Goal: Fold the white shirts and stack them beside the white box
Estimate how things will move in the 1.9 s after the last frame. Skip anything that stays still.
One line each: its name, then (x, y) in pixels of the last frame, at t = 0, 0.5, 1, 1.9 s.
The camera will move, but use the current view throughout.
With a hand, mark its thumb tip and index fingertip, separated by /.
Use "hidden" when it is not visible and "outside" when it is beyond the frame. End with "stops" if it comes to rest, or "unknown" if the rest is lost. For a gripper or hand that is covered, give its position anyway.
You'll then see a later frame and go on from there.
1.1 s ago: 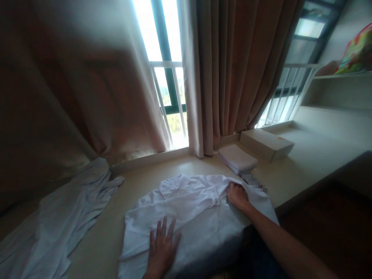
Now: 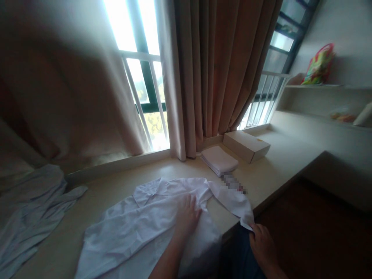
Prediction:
white collared shirt: (157, 231) (150, 236) (134, 248) (114, 263)
right hand: (252, 230)/(250, 228) (231, 112)/(232, 116) (211, 129)/(209, 130) (197, 115)/(194, 121)

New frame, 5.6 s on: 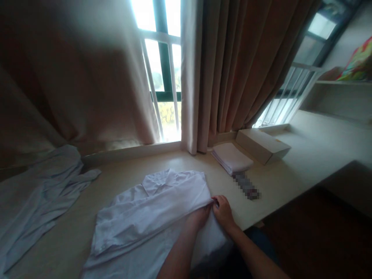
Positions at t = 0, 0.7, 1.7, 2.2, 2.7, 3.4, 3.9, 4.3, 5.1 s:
right hand: (216, 204)/(213, 199) (220, 199)/(215, 200) (205, 174)/(206, 175) (195, 194)/(194, 187) (209, 212)/(208, 203) (217, 204)/(216, 200) (220, 202)/(218, 203) (214, 204)/(212, 196) (212, 207)/(209, 204)

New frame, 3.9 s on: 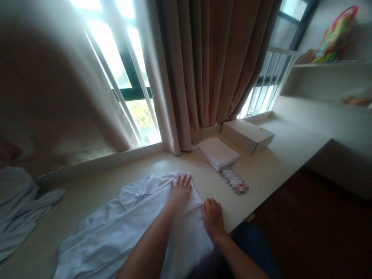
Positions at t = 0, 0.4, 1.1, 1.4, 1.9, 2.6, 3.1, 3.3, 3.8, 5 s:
white collared shirt: (142, 236) (142, 240) (134, 258) (133, 255) (129, 249) stops
left hand: (190, 186)/(192, 177) (187, 190)/(186, 178) (94, 243)/(85, 231) (96, 237)/(87, 228) (107, 226)/(100, 214) (116, 209)/(111, 200) (88, 267)/(82, 244) (88, 271)/(81, 248) (99, 249)/(92, 231) (103, 240)/(96, 223)
right hand: (206, 204)/(204, 205) (199, 209)/(196, 201) (197, 213)/(194, 210) (193, 203)/(193, 203) (172, 188)/(174, 177) (172, 188)/(175, 177) (167, 221)/(169, 200) (173, 221)/(175, 202) (175, 209)/(177, 192) (174, 204)/(176, 188)

